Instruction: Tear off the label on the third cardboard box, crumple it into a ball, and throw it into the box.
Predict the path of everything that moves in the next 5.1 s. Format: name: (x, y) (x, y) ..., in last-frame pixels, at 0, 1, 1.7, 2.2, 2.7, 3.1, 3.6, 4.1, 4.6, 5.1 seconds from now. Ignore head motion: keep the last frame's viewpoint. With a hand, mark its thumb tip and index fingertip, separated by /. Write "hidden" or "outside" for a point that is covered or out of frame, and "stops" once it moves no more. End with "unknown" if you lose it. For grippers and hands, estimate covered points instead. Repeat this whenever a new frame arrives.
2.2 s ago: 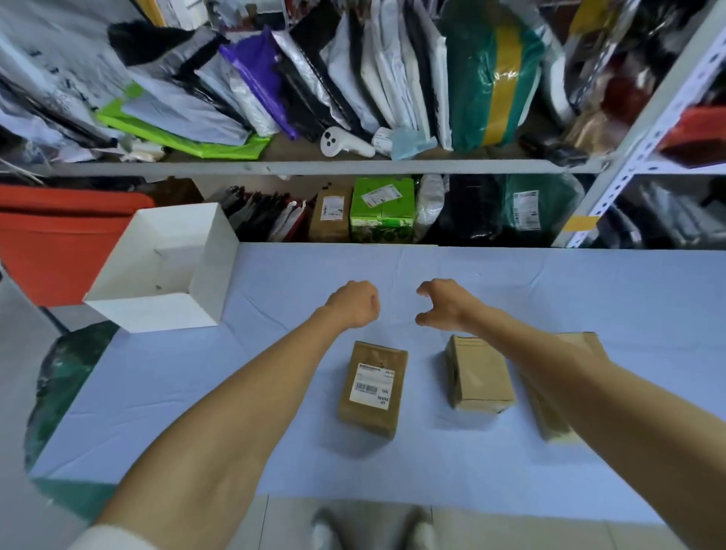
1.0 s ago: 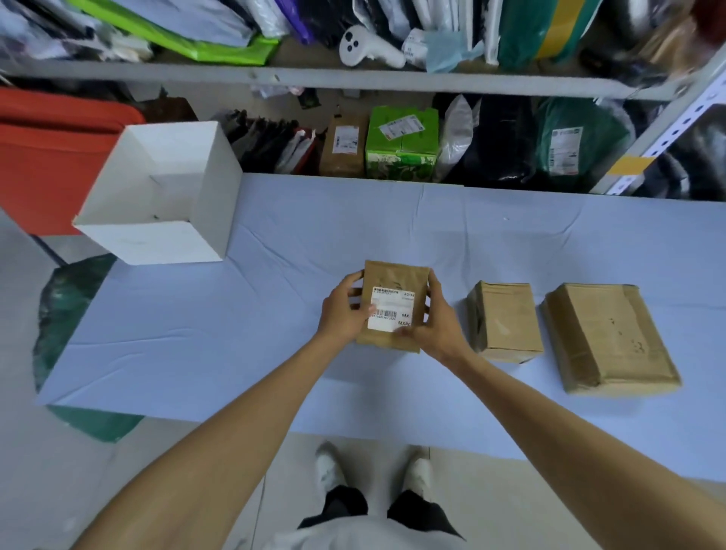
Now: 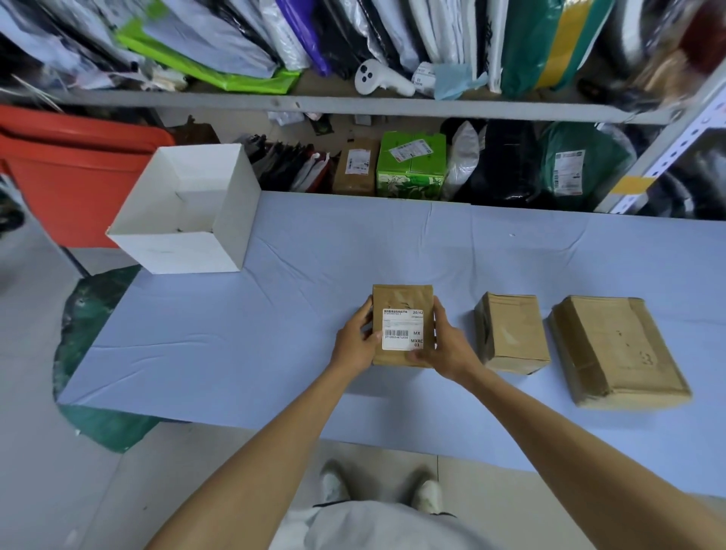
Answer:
left hand: (377, 333)/(371, 294) (375, 337)/(383, 310) (384, 320)/(382, 307) (383, 312)/(383, 312) (383, 326)/(383, 305) (376, 342)/(373, 307) (382, 331)/(383, 306) (391, 316)/(387, 309) (385, 312)/(383, 313) (384, 317)/(387, 317)

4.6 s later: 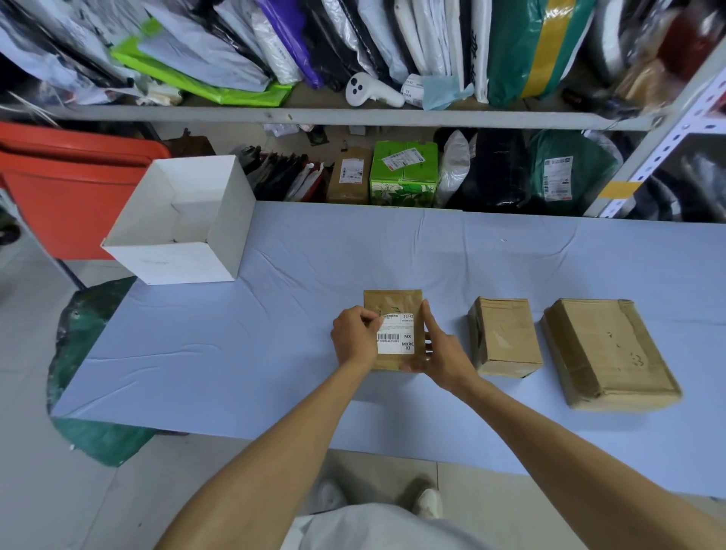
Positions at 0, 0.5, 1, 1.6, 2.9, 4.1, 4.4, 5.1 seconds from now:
right hand: (404, 363)/(422, 300) (400, 371)/(425, 297) (402, 380)/(424, 304) (409, 365)/(425, 305) (407, 367)/(423, 302) (410, 366)/(424, 302) stops

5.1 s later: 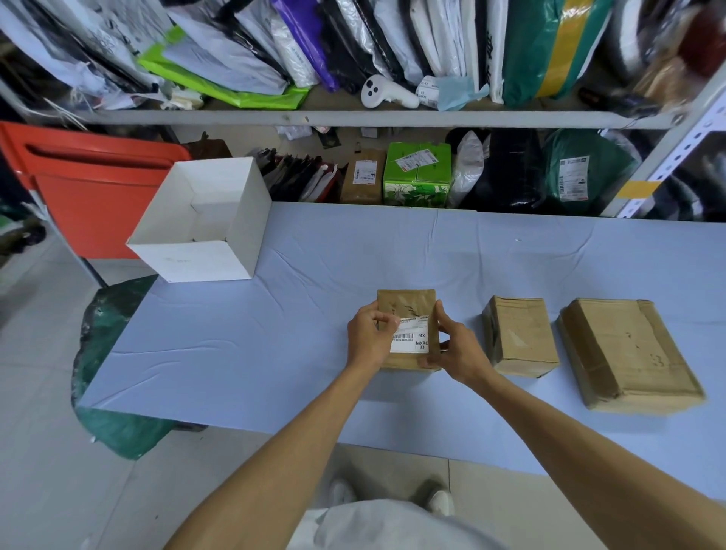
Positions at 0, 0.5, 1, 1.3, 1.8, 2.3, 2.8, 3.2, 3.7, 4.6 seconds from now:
white shipping label: (410, 336) (412, 336) (410, 336) (411, 336) (411, 335) (413, 334) (416, 330) (399, 310) (351, 268) (377, 274)
left hand: (395, 319)/(394, 324) (398, 318)/(398, 326) (396, 319)/(394, 324) (396, 318)/(392, 322) (393, 316)/(390, 319) (396, 314)/(392, 317) (397, 308)/(391, 312) (388, 304)/(381, 296) (387, 327)/(356, 281) (388, 342)/(368, 291)
right hand: (428, 362)/(440, 300) (429, 362)/(442, 300) (426, 361)/(441, 299) (425, 360)/(442, 300) (426, 357)/(441, 297) (426, 358)/(442, 299) (427, 359)/(445, 298) (427, 351)/(445, 295) (418, 363)/(439, 303) (394, 350)/(430, 296)

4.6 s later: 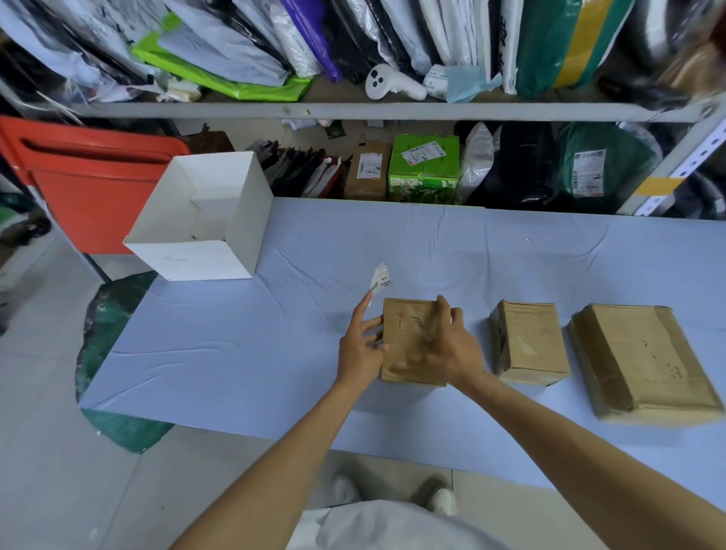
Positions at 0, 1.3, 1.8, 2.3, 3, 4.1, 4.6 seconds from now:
white shipping label: (380, 278) (369, 267) (376, 287) (401, 294) (414, 311) (410, 322) (414, 312)
left hand: (391, 349)/(371, 295) (387, 342)/(360, 284) (376, 309)/(367, 286) (388, 290)/(381, 279) (411, 300)/(401, 300) (406, 321)/(411, 311) (419, 308)/(410, 303)
right hand: (397, 357)/(436, 300) (421, 306)/(419, 308) (443, 327)/(441, 293) (413, 299)/(410, 265) (424, 304)/(424, 305) (415, 315)/(420, 314) (416, 302)/(418, 308)

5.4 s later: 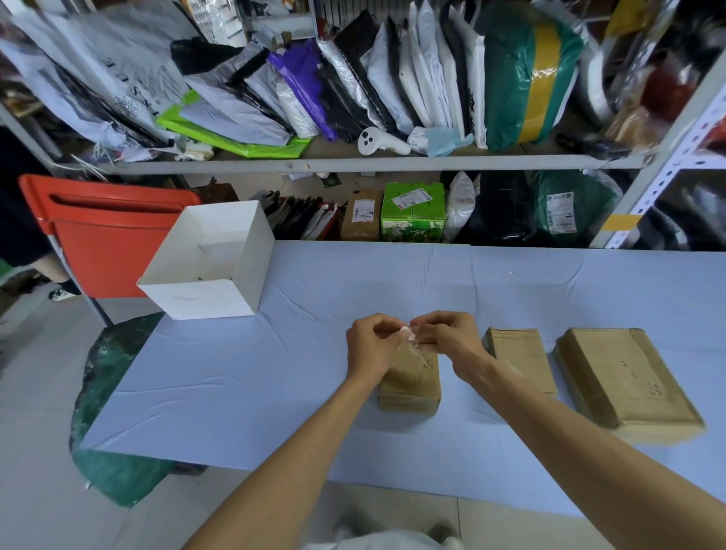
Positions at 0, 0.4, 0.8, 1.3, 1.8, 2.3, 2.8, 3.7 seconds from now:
white shipping label: (407, 335) (412, 332) (416, 327) (408, 324) (347, 331) (229, 321) (191, 291) hidden
left hand: (412, 332)/(406, 327) (417, 329)/(404, 322) (420, 324)/(412, 318) (408, 319)/(398, 313) (350, 328)/(342, 328) (229, 321)/(222, 319) (191, 291)/(185, 289) (155, 237)/(176, 233)
right hand: (412, 333)/(412, 327) (412, 341)/(414, 328) (414, 328)/(419, 327) (413, 325)/(416, 317) (352, 339)/(352, 332) (233, 327)/(237, 321) (196, 293)/(196, 289) (190, 231)/(192, 217)

